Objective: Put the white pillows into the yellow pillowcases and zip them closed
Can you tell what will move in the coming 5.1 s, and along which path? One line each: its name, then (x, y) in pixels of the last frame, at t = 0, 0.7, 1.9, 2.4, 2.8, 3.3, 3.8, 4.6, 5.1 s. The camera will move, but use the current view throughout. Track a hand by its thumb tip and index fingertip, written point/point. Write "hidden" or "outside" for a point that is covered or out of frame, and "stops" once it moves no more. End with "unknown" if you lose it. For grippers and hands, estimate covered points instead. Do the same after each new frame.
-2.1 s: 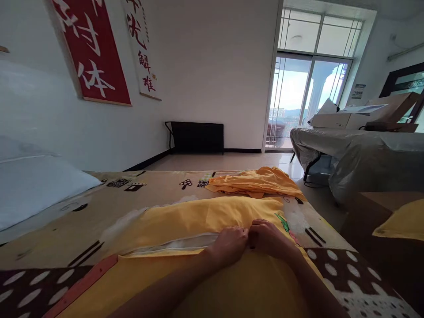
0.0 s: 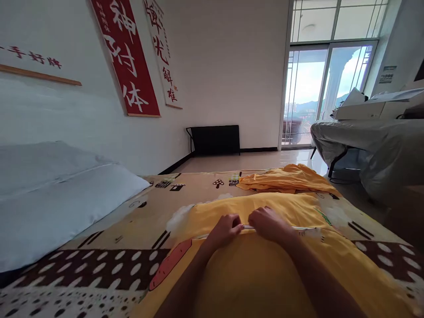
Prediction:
pillow in yellow rabbit-print pillowcase: (255, 252) (255, 249) (255, 250) (255, 250) (256, 250) (258, 250) (258, 249) (255, 245) (259, 243)
left hand: (243, 226)/(239, 231) (237, 232)/(236, 236) (212, 233)/(211, 238) (199, 235)/(198, 240) (193, 240)/(192, 242) (187, 239)/(188, 243) (183, 239)/(186, 239) (227, 221)/(229, 211) (228, 225)/(229, 213)
right hand: (258, 222)/(256, 228) (244, 233)/(243, 237) (226, 233)/(228, 238) (227, 233)/(228, 238) (227, 233)/(228, 238) (227, 234)/(228, 238) (228, 234)/(228, 239) (234, 226)/(229, 220) (240, 227)/(233, 215)

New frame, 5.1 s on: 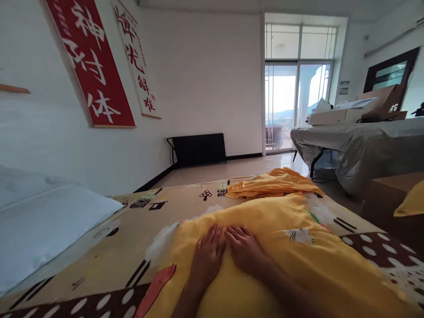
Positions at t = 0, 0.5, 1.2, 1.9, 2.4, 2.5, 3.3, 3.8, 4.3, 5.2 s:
pillow in yellow rabbit-print pillowcase: (255, 256) (248, 256) (240, 251) (249, 244) (249, 251) (250, 250) (259, 282) (255, 273) (258, 277) (249, 256)
left hand: (220, 242)/(220, 227) (164, 275)/(173, 255) (222, 217)/(223, 216) (206, 213)/(204, 202) (241, 235)/(241, 219) (229, 243)/(230, 226) (240, 312)/(238, 271) outside outside (213, 217)/(213, 217)
right hand: (233, 242)/(225, 229) (314, 231)/(305, 224) (274, 207)/(272, 207) (277, 205)/(273, 194) (261, 232)/(254, 217) (266, 234)/(259, 218) (284, 294)/(274, 259) (325, 291)/(312, 258) (359, 282)/(343, 257) (270, 202)/(269, 207)

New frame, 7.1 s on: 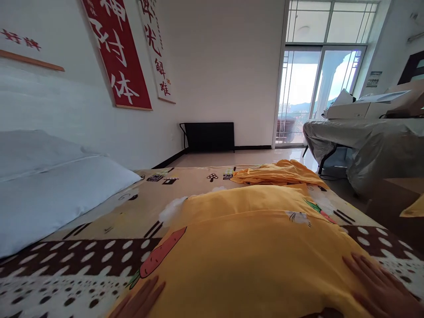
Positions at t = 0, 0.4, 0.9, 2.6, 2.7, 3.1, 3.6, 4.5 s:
pillow in yellow rabbit-print pillowcase: (250, 247) (250, 245) (254, 221) (247, 228) (247, 228) (243, 225) (239, 227) (237, 246)
right hand: (356, 294)/(343, 263) (371, 288)/(348, 270) (358, 270)/(339, 257) (273, 178)/(273, 173) (255, 182)/(256, 179) (259, 199)/(256, 201) (274, 195)/(277, 194) (311, 231)/(308, 218)

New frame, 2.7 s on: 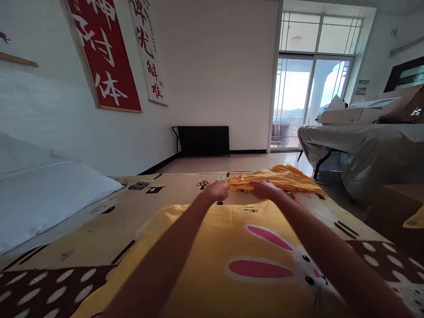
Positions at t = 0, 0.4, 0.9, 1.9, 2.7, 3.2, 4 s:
pillow in yellow rabbit-print pillowcase: (232, 261) (235, 248) (229, 256) (223, 290) (231, 284) (222, 290) (230, 250)
left hand: (229, 193)/(227, 192) (225, 209)/(223, 211) (201, 207)/(201, 207) (142, 287)/(155, 253) unknown
right hand: (249, 193)/(251, 189) (254, 212)/(251, 213) (271, 207)/(274, 205) (316, 253)/(310, 235) (351, 305)/(336, 271) (246, 222)/(242, 212) (280, 208)/(279, 201)

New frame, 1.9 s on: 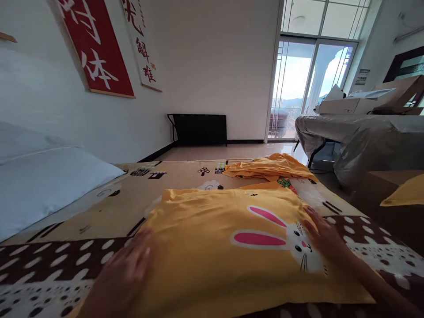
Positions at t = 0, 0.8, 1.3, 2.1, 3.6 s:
right hand: (302, 222)/(299, 211) (327, 260)/(318, 237) (245, 199)/(241, 192) (274, 190)/(273, 185) (290, 210)/(287, 201)

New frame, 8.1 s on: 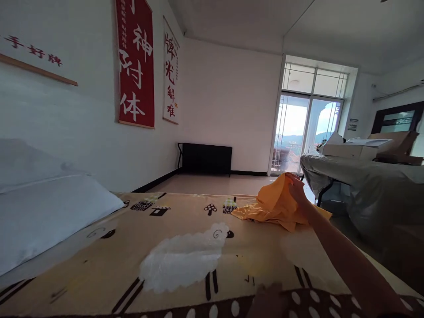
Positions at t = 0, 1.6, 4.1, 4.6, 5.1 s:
empty yellow pillowcase: (282, 200) (273, 264) (250, 204) (263, 234) (276, 265)
left hand: (287, 315)/(291, 295) (196, 271)/(201, 269) unknown
right hand: (290, 184)/(282, 175) (327, 243)/(320, 234) outside unknown

